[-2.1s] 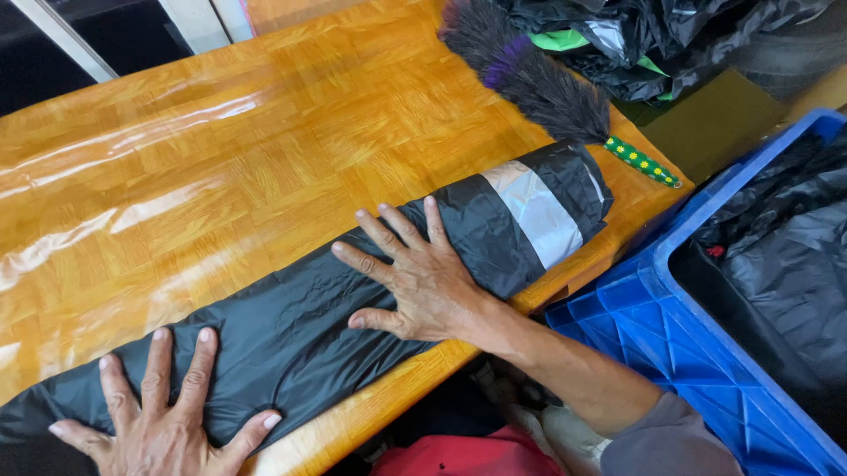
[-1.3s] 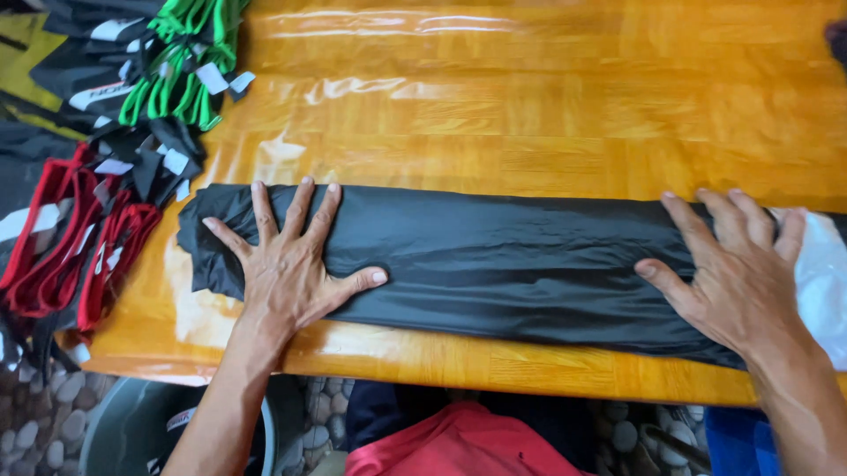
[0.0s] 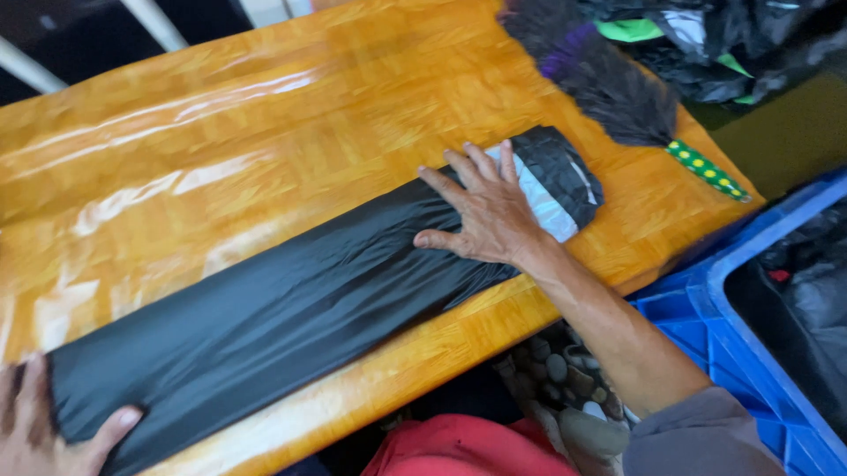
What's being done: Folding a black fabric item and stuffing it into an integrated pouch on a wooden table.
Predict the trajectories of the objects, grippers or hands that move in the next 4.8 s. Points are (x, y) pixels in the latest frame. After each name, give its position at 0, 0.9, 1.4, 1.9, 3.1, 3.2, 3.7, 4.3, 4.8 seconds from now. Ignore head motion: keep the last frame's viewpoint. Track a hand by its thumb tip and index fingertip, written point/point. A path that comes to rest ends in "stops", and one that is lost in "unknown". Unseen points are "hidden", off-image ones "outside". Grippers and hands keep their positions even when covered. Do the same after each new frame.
black fabric garment with silver stripe: (271, 311) (324, 290) (286, 301) (300, 293) (314, 294) (336, 290) (300, 287) (320, 276) (301, 285)
left hand: (132, 415)/(34, 352) (347, 335)/(317, 238) (346, 331)/(309, 238) (352, 339)/(325, 247) (136, 362)/(37, 325) (140, 364)/(52, 331) (417, 282)/(416, 199) (452, 277)/(470, 215) (445, 277)/(471, 220)
right hand: (416, 243)/(421, 169) (419, 235)/(417, 164) (259, 294)/(259, 212) (337, 264)/(340, 205) (441, 208)/(446, 157) (435, 217)/(444, 162) (427, 218)/(444, 160) (533, 175)/(594, 126) (521, 173)/(539, 164)

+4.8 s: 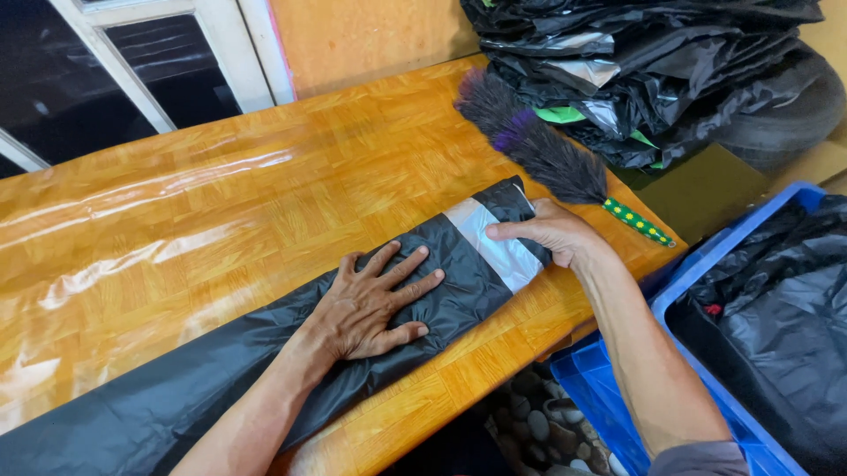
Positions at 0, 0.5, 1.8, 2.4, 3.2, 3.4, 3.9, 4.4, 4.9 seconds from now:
black fabric garment with silver stripe: (285, 346) (231, 381) (187, 413) (174, 427) (179, 422) (166, 423) (225, 381) (262, 368) (285, 351)
left hand: (424, 329)/(443, 275) (417, 329)/(444, 281) (419, 332)/(418, 287) (371, 263)/(382, 258) (355, 273)/(368, 247) (350, 264)/(352, 231) (363, 306)/(368, 292) (422, 290)/(418, 257) (445, 286)/(447, 254)
right hand: (483, 232)/(498, 224) (434, 272)/(452, 216) (410, 310)/(386, 262) (440, 328)/(373, 282) (371, 310)/(362, 253) (368, 308)/(354, 255) (384, 309)/(359, 267) (431, 251)/(416, 231) (450, 259)/(446, 208)

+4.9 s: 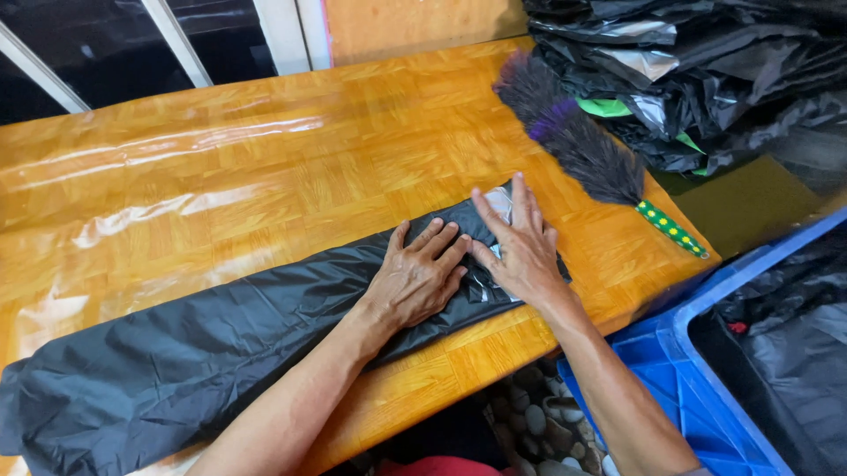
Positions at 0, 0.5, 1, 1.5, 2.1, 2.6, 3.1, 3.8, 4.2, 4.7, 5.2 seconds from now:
black fabric garment with silver stripe: (298, 317) (297, 314) (300, 315) (301, 308) (298, 318) (270, 329) (261, 334) (236, 354) (244, 354) (240, 362) (274, 356)
left hand: (464, 272)/(469, 240) (461, 272)/(460, 254) (458, 273)/(453, 266) (466, 278)/(455, 264) (443, 258)/(448, 253) (420, 254)/(421, 246) (423, 227)/(412, 269) (380, 277)/(396, 280) (375, 277)/(392, 284) (444, 388)/(437, 422) (364, 248)/(337, 241)
right hand: (472, 245)/(474, 192) (513, 231)/(537, 205) (561, 225)/(560, 227) (471, 231)/(545, 222) (467, 271)/(503, 243) (481, 289)/(473, 243) (461, 305)/(442, 271) (391, 287)/(368, 240) (374, 291)/(345, 251) (364, 307)/(347, 260) (368, 305)/(355, 259)

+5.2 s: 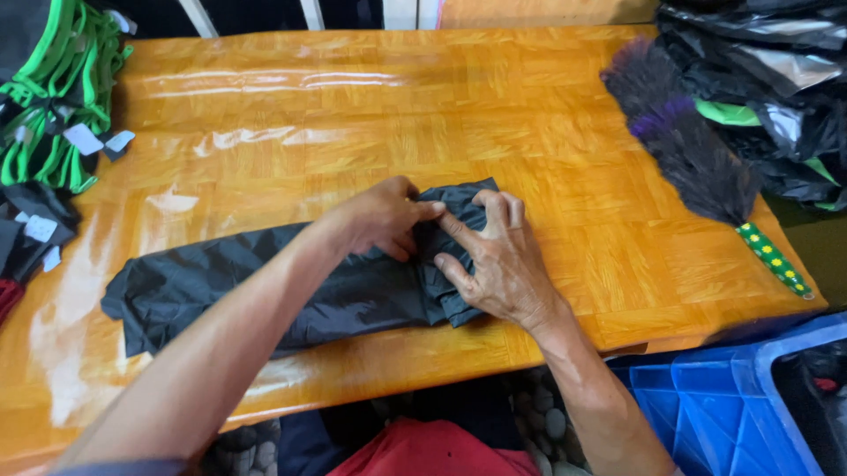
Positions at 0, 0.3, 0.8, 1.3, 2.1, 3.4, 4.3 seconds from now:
black fabric garment with silver stripe: (344, 284) (332, 277) (337, 295) (337, 290) (323, 289) (327, 279) (326, 289)
left hand: (445, 204)/(417, 194) (440, 215)/(426, 209) (430, 215)/(418, 197) (432, 200)/(420, 200) (417, 209)/(413, 188) (461, 317)/(421, 201) (392, 325)/(392, 251)
right hand: (438, 258)/(436, 212) (423, 294)/(466, 231) (440, 282)/(438, 243) (442, 296)/(432, 241) (430, 245)/(431, 196) (432, 231)/(436, 194) (410, 241)/(455, 162)

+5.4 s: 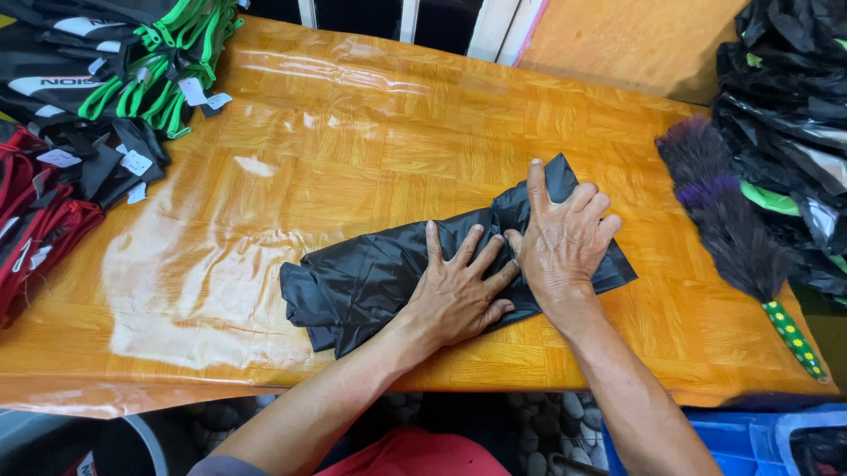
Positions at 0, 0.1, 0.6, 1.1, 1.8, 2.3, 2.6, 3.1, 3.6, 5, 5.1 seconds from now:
black fabric garment with silver stripe: (450, 271) (445, 270) (427, 270) (433, 266) (425, 265) (429, 255) (439, 259) (442, 253) (450, 256) (439, 252) (436, 252)
left hand: (514, 307)/(519, 265) (511, 309)/(514, 264) (512, 309)/(496, 252) (486, 313)/(482, 259) (330, 265)/(185, 239) (296, 207)/(240, 215) (312, 255)/(299, 256) (391, 232)/(338, 238) (370, 258)/(348, 226) (384, 242)/(344, 223) (376, 245)/(343, 232)
right hand: (515, 237)/(539, 160) (529, 194)/(523, 160) (514, 254)/(541, 165) (559, 243)/(544, 194) (501, 252)/(491, 216) (501, 251)/(492, 215) (505, 252)/(495, 218) (506, 252)/(496, 219) (506, 253)/(496, 218) (502, 252)/(496, 216) (502, 252)/(496, 210)

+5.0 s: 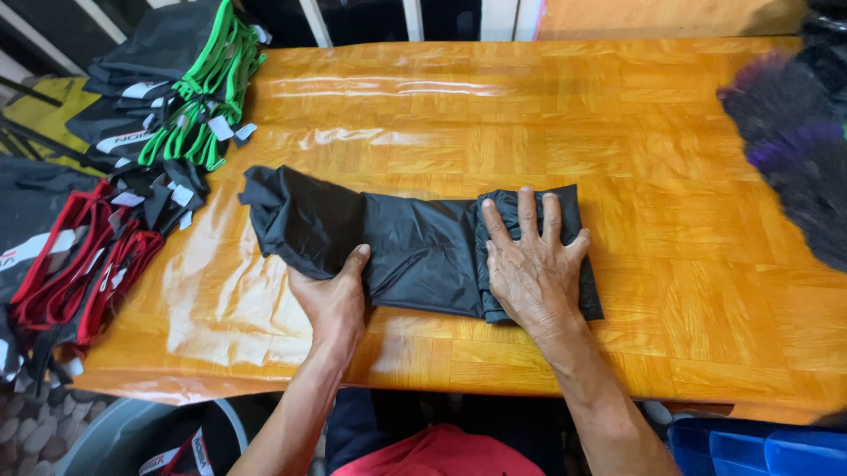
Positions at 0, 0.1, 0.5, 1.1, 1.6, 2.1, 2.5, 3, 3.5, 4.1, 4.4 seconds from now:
black fabric garment with silver stripe: (423, 251) (420, 251) (419, 254) (419, 256) (421, 261) (422, 249) (423, 248) (445, 248) (429, 248) (482, 248) (484, 249)
left hand: (367, 245)/(327, 231) (360, 249)/(328, 239) (282, 260)/(193, 282) (368, 190)/(359, 172) (315, 255)/(250, 283) (379, 242)/(340, 234) (344, 254)/(321, 234) (391, 244)/(363, 233) (380, 251)/(345, 232) (389, 278)/(434, 213) (406, 284)/(458, 225)
right hand: (492, 246)/(485, 208) (492, 246)/(482, 203) (494, 248)/(484, 211) (492, 249)/(482, 209) (494, 251)/(484, 214) (493, 248)/(484, 212) (492, 248)/(484, 211) (495, 248)/(485, 212) (494, 249)/(484, 212) (497, 250)/(489, 216) (497, 255)/(494, 233)

